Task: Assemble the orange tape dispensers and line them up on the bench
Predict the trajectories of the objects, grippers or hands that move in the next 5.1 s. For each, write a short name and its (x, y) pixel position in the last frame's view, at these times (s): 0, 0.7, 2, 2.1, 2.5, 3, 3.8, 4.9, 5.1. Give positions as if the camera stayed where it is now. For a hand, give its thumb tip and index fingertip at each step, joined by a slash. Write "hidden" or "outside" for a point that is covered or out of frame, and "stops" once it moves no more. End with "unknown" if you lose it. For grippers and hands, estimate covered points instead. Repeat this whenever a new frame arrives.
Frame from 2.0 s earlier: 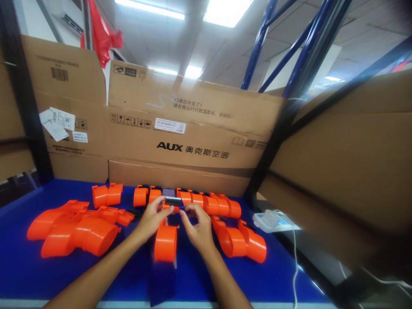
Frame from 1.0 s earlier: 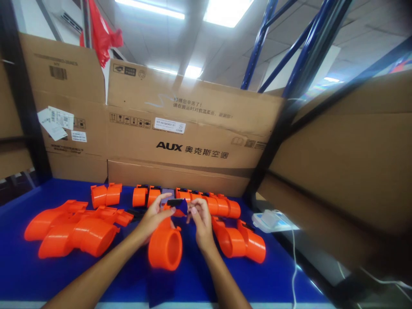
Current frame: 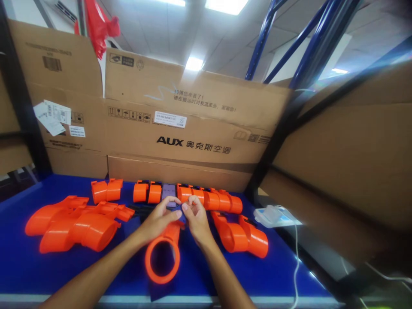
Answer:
orange tape dispenser: (165, 251) (157, 217) (178, 235) (182, 232) (185, 218) (184, 217) (179, 215) (165, 201) (168, 198)
blue plastic side cover: (172, 205) (152, 183) (172, 199) (171, 198) (169, 197) (169, 198) (168, 199) hidden hidden
blue plastic side cover: hidden hidden (183, 197) (184, 196) (185, 198) (184, 199) (184, 203) (179, 207) (182, 203)
left hand: (182, 213)/(183, 204) (151, 182)/(161, 180) (172, 201)/(176, 195) (172, 201)/(175, 193) (171, 200)/(169, 188) (173, 200)/(168, 187) (171, 204)/(169, 185) (171, 201)/(167, 189) (174, 203)/(169, 181)
right hand: (183, 202)/(189, 205) (164, 225)/(165, 220) (188, 201)/(187, 197) (190, 201)/(188, 196) (189, 203)/(190, 194) (187, 204)/(187, 194) (181, 210)/(181, 198) (178, 215)/(182, 194) (180, 213)/(187, 191)

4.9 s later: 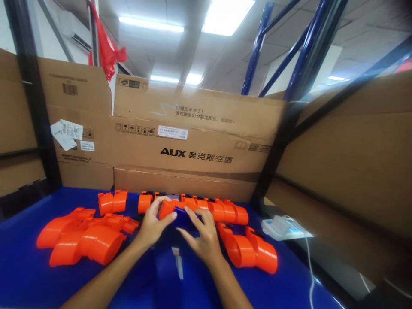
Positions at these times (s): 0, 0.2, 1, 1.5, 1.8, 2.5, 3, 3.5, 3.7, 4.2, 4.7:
orange tape dispenser: (169, 212) (172, 210) (177, 206) (132, 187) (135, 192) (131, 201) stops
orange tape dispenser: (120, 202) (120, 202) (120, 202) (120, 202) (120, 202) (120, 202) (119, 202) (156, 191) (183, 229) (189, 236) (159, 219)
blue plastic side cover: (183, 218) (186, 215) (188, 188) (141, 177) (141, 185) hidden hidden hidden hidden hidden hidden
left hand: (175, 212)/(170, 200) (178, 215)/(172, 192) (173, 212)/(170, 193) (132, 188)/(130, 179) (139, 191)/(134, 184) (136, 189)/(134, 192) (118, 208)/(126, 193) (142, 204)/(155, 180) (172, 251)/(193, 222) (192, 216)/(194, 206) (165, 197)/(165, 200)
right hand: (182, 227)/(186, 205) (184, 224)/(191, 202) (211, 208)/(193, 205) (208, 209)/(192, 208) (208, 210)/(193, 208) (207, 210)/(192, 208) (205, 210)/(192, 210) (191, 211)/(186, 212) (193, 209)/(187, 206) (199, 206)/(192, 213) (176, 252)/(176, 244)

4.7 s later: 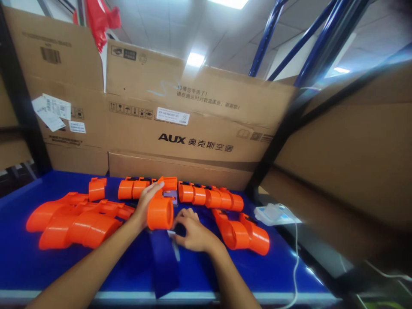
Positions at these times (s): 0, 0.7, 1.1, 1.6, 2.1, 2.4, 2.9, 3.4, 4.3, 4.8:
orange tape dispenser: (162, 207) (165, 210) (171, 216) (180, 226) (180, 225) (175, 227) (183, 234) (180, 227) (172, 220) hidden
silver metal blade: hidden (176, 225) (186, 203) (196, 194) (194, 195) (191, 199) (189, 198) (186, 192) (176, 184) hidden
left hand: (163, 183)/(164, 186) (166, 186)/(166, 185) (170, 189)/(171, 187) (177, 197)/(176, 190) (176, 195)/(177, 190) (176, 197)/(177, 194) (182, 205)/(182, 202) (178, 198)/(178, 190) (173, 191)/(174, 187) unknown
right hand: (174, 235)/(174, 228) (181, 224)/(176, 219) (193, 201)/(193, 195) (201, 196)/(201, 191) (198, 198)/(198, 192) (197, 199)/(196, 194) (195, 201)/(192, 196) (196, 199)/(194, 191) (188, 203)/(185, 191) (160, 234)/(155, 232)

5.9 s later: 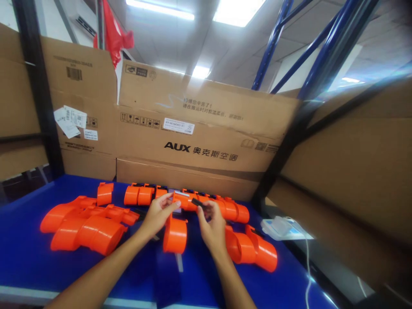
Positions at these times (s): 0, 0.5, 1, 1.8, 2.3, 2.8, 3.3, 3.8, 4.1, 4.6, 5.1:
orange tape dispenser: (176, 228) (178, 236) (177, 237) (178, 242) (176, 240) (174, 236) (173, 235) (174, 236) stops
black plastic clip: (198, 203) (190, 204) (188, 203) (184, 207) (182, 205) stops
left hand: (179, 201)/(177, 192) (184, 208)/(183, 198) (184, 208)/(182, 198) (186, 213)/(183, 204) (184, 210)/(181, 203) (181, 207)/(178, 202) (181, 206)/(178, 201) (183, 208)/(179, 202) stops
right hand: (198, 208)/(200, 203) (195, 210)/(194, 201) (194, 210)/(192, 200) (192, 215)/(188, 204) (207, 209)/(203, 203) (200, 226)/(197, 223) (192, 228)/(195, 222) (195, 210)/(188, 206) (192, 211)/(191, 201) (193, 212)/(190, 202) (190, 214)/(192, 219)

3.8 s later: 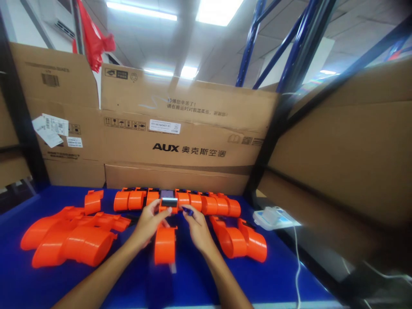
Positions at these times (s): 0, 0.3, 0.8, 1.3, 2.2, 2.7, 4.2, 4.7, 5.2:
orange tape dispenser: (165, 238) (165, 239) (166, 239) (166, 240) (166, 243) (166, 252) (161, 229) (177, 249) (176, 238)
blue plastic side cover: (188, 211) (182, 206) (181, 207) (180, 209) (180, 212) (180, 209) (150, 193) (170, 209) (164, 205)
blue plastic side cover: hidden hidden hidden hidden hidden hidden hidden (188, 210) (179, 202)
left hand: (172, 209)/(170, 203) (173, 209)/(170, 203) (173, 208)/(171, 202) (173, 209)/(172, 203) (174, 211)/(172, 204) (178, 215)/(177, 199) (151, 193)/(156, 197) (170, 209)/(176, 205) (165, 204)/(172, 200)
right hand: (185, 209)/(179, 206) (182, 210)/(181, 201) (182, 211)/(179, 202) (179, 214)/(182, 218) (180, 217)/(183, 222) (187, 208)/(183, 200) (162, 238)/(164, 234) (189, 204)/(189, 201) (183, 207)/(180, 206)

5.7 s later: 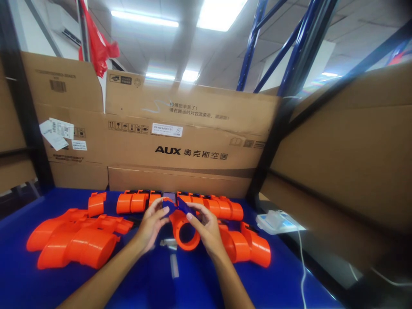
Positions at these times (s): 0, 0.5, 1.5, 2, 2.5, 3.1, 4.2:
orange tape dispenser: (184, 227) (184, 226) (164, 210) (183, 211) (178, 211) (110, 185) hidden
blue plastic side cover: (184, 207) (183, 210) (179, 215) (191, 206) (192, 192) (122, 175) hidden
left hand: (169, 207)/(168, 200) (168, 209)/(167, 200) (170, 209)/(165, 198) (177, 221)/(173, 195) (178, 218)/(174, 194) (109, 179)/(111, 176) unknown
right hand: (188, 213)/(189, 203) (186, 214)/(186, 205) (180, 226)/(183, 204) (190, 214)/(193, 198) (199, 211)/(187, 198) (204, 204)/(188, 207) (205, 205)/(186, 213)

